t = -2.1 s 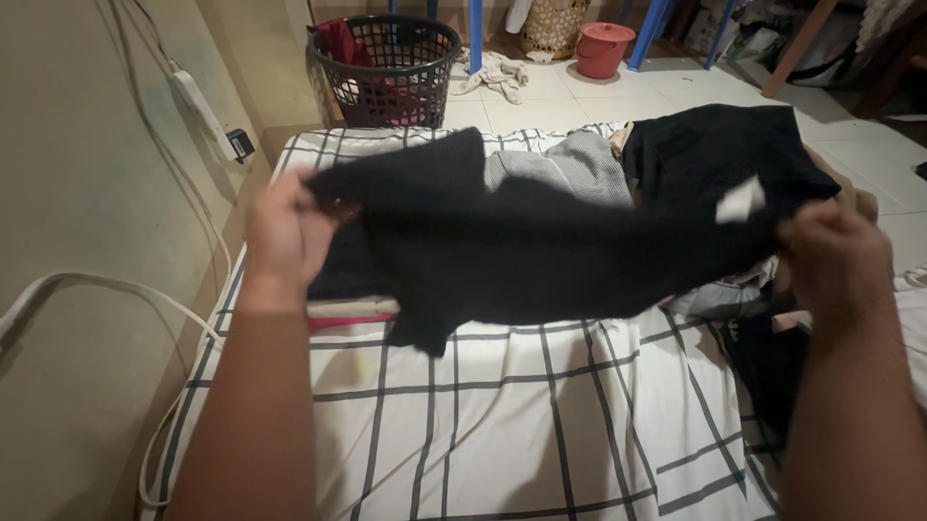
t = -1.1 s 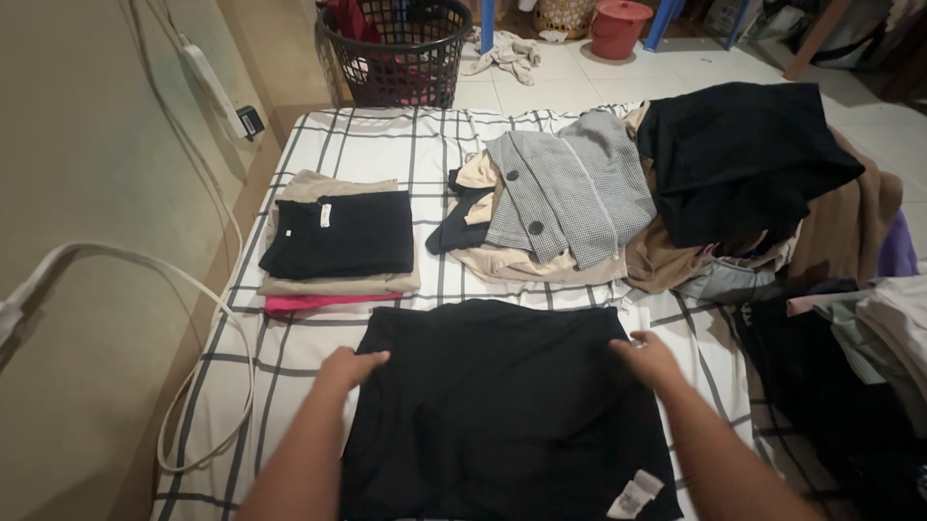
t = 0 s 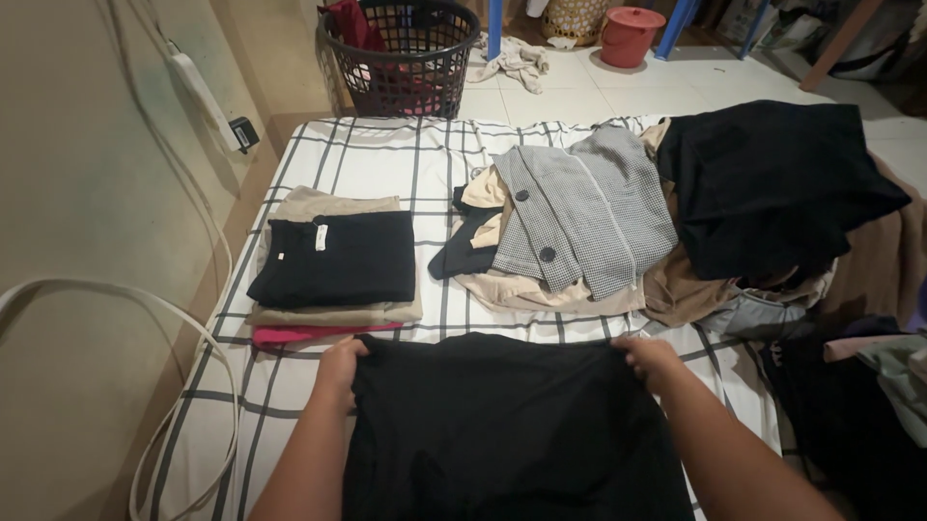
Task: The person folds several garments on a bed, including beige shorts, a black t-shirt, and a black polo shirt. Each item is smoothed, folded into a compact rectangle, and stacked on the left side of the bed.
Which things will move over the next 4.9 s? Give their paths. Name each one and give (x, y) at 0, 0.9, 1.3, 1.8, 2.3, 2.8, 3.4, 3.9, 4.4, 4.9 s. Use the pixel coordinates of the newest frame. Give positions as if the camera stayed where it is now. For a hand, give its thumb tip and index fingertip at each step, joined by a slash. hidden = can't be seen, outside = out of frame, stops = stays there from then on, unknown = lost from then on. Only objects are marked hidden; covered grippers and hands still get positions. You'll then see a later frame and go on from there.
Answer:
black t-shirt: (507, 434) (509, 452) (507, 452) (519, 432) (565, 258) (499, 399) (494, 411) (503, 415) (506, 413) (512, 430)
left hand: (366, 348)/(374, 338) (365, 359)/(360, 363) (375, 384)/(355, 397) (371, 352)/(388, 355) (326, 187)/(341, 172) (348, 442)/(356, 425) (336, 474)/(341, 460) (374, 420)/(367, 398) (382, 401)/(378, 390) (398, 396)/(397, 378)
right hand: (613, 342)/(618, 350) (637, 401)/(649, 405) (627, 395)/(654, 393) (690, 346)/(669, 348) (845, 260)/(825, 226) (662, 460)/(652, 442) (665, 459)/(666, 463) (656, 445)/(640, 421) (652, 421)/(652, 405) (469, 399)/(482, 375)

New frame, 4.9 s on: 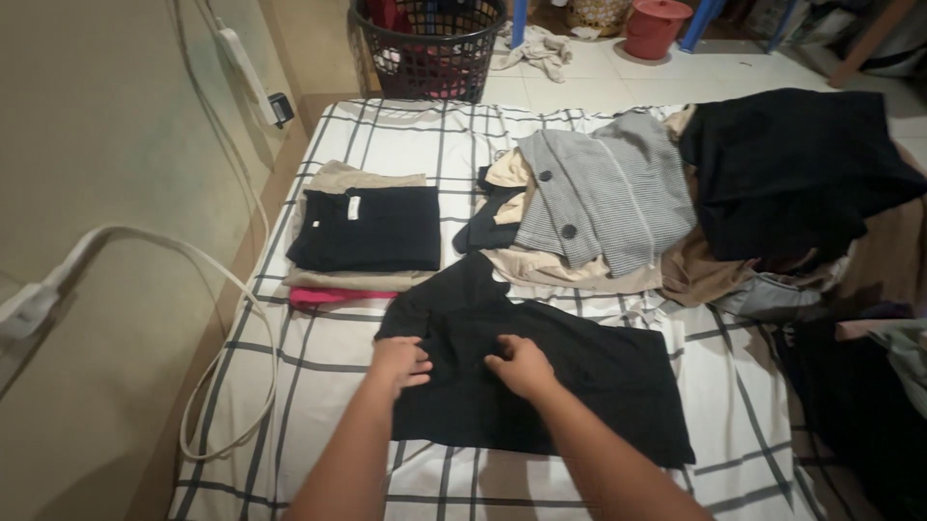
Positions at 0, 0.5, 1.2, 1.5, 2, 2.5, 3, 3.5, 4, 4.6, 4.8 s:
black t-shirt: (529, 391) (505, 382) (508, 383) (518, 376) (525, 381) (534, 377) (529, 379) (519, 397) (530, 396) stops
left hand: (423, 356)/(421, 341) (417, 362)/(421, 356) (417, 373)/(402, 330) (414, 385)/(424, 362) (429, 314)/(407, 289) (418, 282)/(412, 281) (413, 276)/(413, 277) (396, 350)/(400, 346) (422, 355)/(416, 348) (413, 370)/(407, 357) (402, 352)/(392, 338)
right hand: (490, 359)/(503, 340) (503, 358)/(498, 349) (516, 384)/(505, 370) (504, 407)/(482, 377) (634, 350)/(656, 322) (654, 321)/(651, 323) (678, 332)/(682, 326) (674, 395)/(672, 394) (496, 354)/(505, 341) (485, 376)/(496, 358) (490, 376)/(501, 360)

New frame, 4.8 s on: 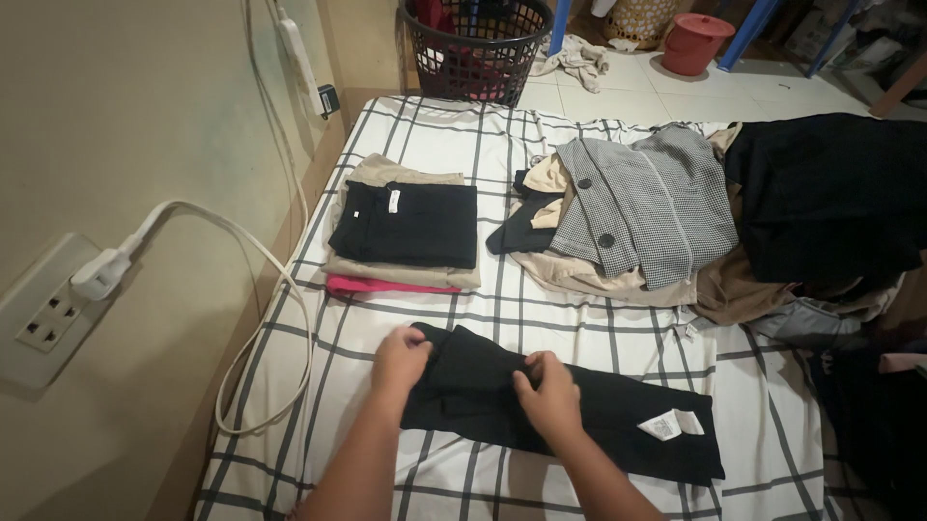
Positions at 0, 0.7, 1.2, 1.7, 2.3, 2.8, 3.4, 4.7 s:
left hand: (430, 348)/(420, 334) (527, 390)/(512, 348) (450, 348)/(430, 325) (431, 324)/(409, 305) (439, 349)/(417, 299) (465, 338)/(456, 301) (455, 360)/(433, 350) (441, 345)/(431, 319)
right hand: (519, 380)/(530, 364) (547, 407)/(571, 372) (684, 401)/(702, 390) (686, 399)/(700, 404) (682, 388)/(694, 392) (663, 369)/(682, 352) (517, 372)/(526, 376) (669, 400)/(697, 384)

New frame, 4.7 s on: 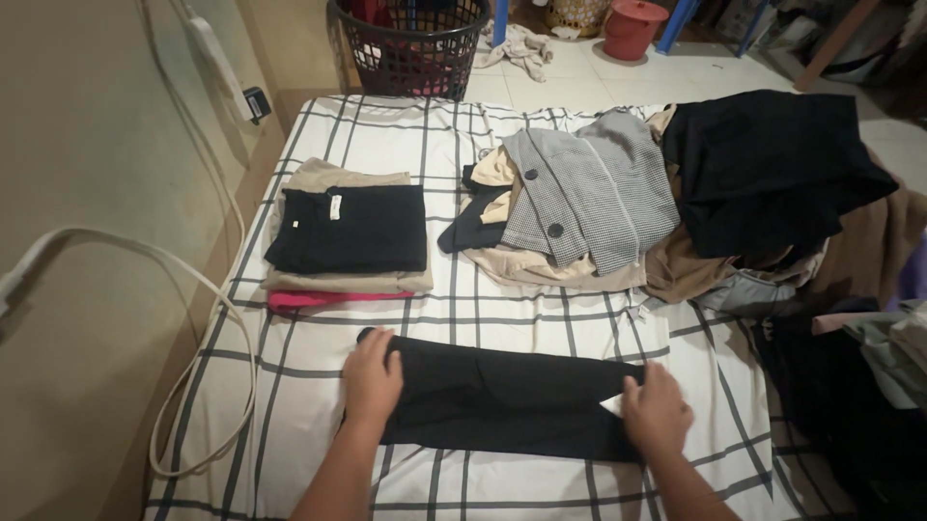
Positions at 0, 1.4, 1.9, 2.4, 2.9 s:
black t-shirt: (510, 401) (499, 372) (469, 363) (446, 370) (449, 365)
left hand: (398, 351)/(386, 326) (467, 326)/(477, 328) (431, 351)/(431, 331) (383, 361)/(372, 340) (402, 378)/(387, 372)
right hand: (628, 380)/(653, 361) (578, 333)/(587, 323) (522, 348)/(527, 334) (470, 418)/(482, 348) (489, 415)/(485, 348)

